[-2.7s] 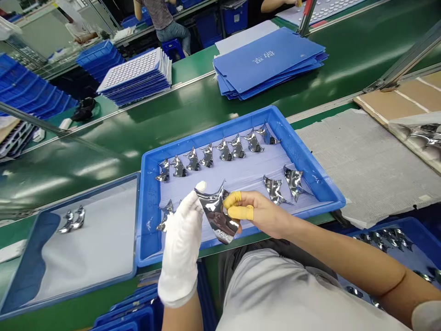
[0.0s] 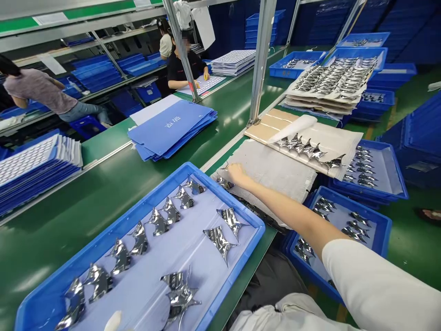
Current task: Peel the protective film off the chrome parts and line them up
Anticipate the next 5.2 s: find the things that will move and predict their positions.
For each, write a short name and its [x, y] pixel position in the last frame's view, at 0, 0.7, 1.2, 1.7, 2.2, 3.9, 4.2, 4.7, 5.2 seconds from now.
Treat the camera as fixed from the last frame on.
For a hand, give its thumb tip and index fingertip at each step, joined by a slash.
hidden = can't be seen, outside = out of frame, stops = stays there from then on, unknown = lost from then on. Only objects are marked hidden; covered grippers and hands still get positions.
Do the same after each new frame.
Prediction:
curved chrome part: [224, 180] [214, 189] stops
curved chrome part: [181, 303] [180, 298] [165, 291] [154, 300] outside outside outside outside outside
right hand: [225, 174]/[227, 170] [218, 184]/[215, 181] [181, 255]/[176, 255] [135, 320]/[156, 315] outside outside outside outside outside

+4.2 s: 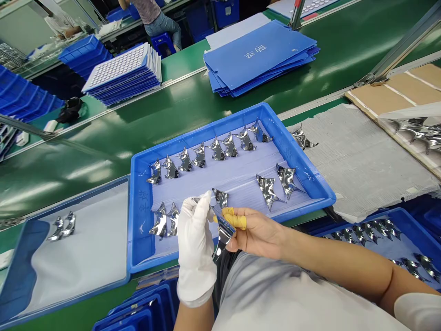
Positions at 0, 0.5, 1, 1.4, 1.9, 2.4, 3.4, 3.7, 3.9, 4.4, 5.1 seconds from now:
curved chrome part: [220, 232] [213, 228] [215, 228] [218, 214] [218, 230] [221, 230] [212, 223] [217, 229] [215, 229] [177, 212] [187, 207]
curved chrome part: [221, 199] [221, 199] [221, 199] [221, 199] [221, 199] [221, 199] [221, 199] [221, 199] [221, 199] [221, 199] [215, 212]
right hand: [223, 219]/[227, 221] [219, 229]/[226, 228] [216, 243]/[225, 237] [224, 221]/[229, 220] [222, 238]/[228, 234] [218, 245]/[225, 241] [226, 239]/[224, 245] [223, 230]/[226, 229] [219, 226]/[224, 227] [228, 214]/[228, 212] [219, 216]/[226, 219]

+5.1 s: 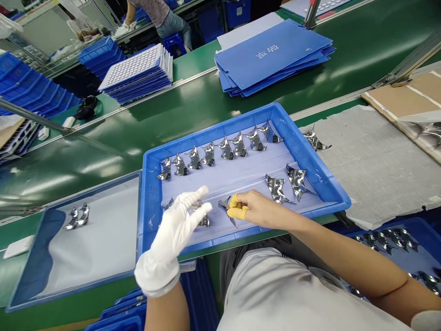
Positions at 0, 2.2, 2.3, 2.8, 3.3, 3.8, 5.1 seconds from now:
curved chrome part: [228, 210] [236, 223] [236, 224] [234, 230] [238, 229] [237, 220] [216, 205]
right hand: [228, 214]/[236, 218] [237, 213]/[239, 220] [236, 216]/[238, 220] [230, 229]/[238, 230] [231, 230]/[236, 231] [236, 226]/[240, 231] [265, 194]/[259, 192]

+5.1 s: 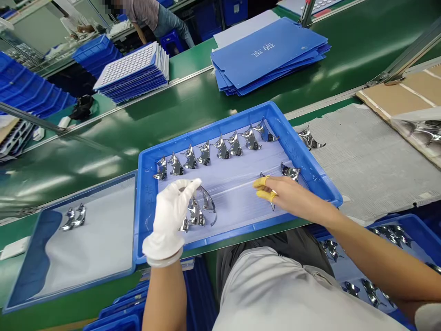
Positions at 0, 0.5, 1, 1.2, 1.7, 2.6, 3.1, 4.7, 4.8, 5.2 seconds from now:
curved chrome part: [207, 204] [211, 214] [211, 214] [217, 213] stops
curved chrome part: [269, 190] [269, 189] [257, 195] [252, 197] [251, 205] [225, 216] [228, 207] [315, 139] [316, 138] [324, 137]
curved chrome part: [291, 174] [291, 174] [291, 174] [291, 174] [291, 174] [291, 174] [291, 174] [291, 174] [291, 174] [327, 169]
left hand: [198, 182]/[195, 187] [208, 190]/[203, 198] [207, 199]/[200, 205] [207, 196]/[202, 202] unknown
right hand: [258, 193]/[253, 191] [280, 196]/[280, 200] [254, 192]/[262, 197] [252, 194]/[260, 199] [247, 196]/[259, 201] [234, 220]/[235, 226] [232, 211]/[235, 213] [314, 138]/[319, 135] [313, 137]/[318, 134] [296, 163]/[295, 169]

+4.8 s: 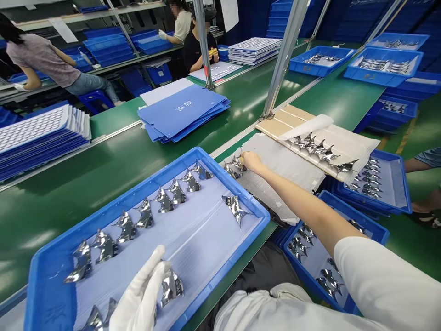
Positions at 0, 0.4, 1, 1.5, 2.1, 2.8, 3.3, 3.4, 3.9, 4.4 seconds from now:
curved chrome part: [235, 208] [233, 207] [199, 249] [159, 287] [173, 284] [164, 308] [174, 305] [175, 306] [163, 307] [164, 303]
left hand: [147, 262]/[157, 259] [153, 274]/[153, 257] [187, 272]/[173, 245] [148, 286]/[148, 258] [141, 292]/[148, 259] [132, 280]/[144, 262] unknown
right hand: [239, 163]/[242, 159] [227, 194]/[229, 198] [201, 251]/[207, 250] [175, 297]/[173, 302] [172, 279]/[183, 283] [162, 294]/[174, 297] [167, 284]/[177, 290] [167, 282]/[177, 290] [158, 295]/[174, 297] [159, 291]/[175, 295]

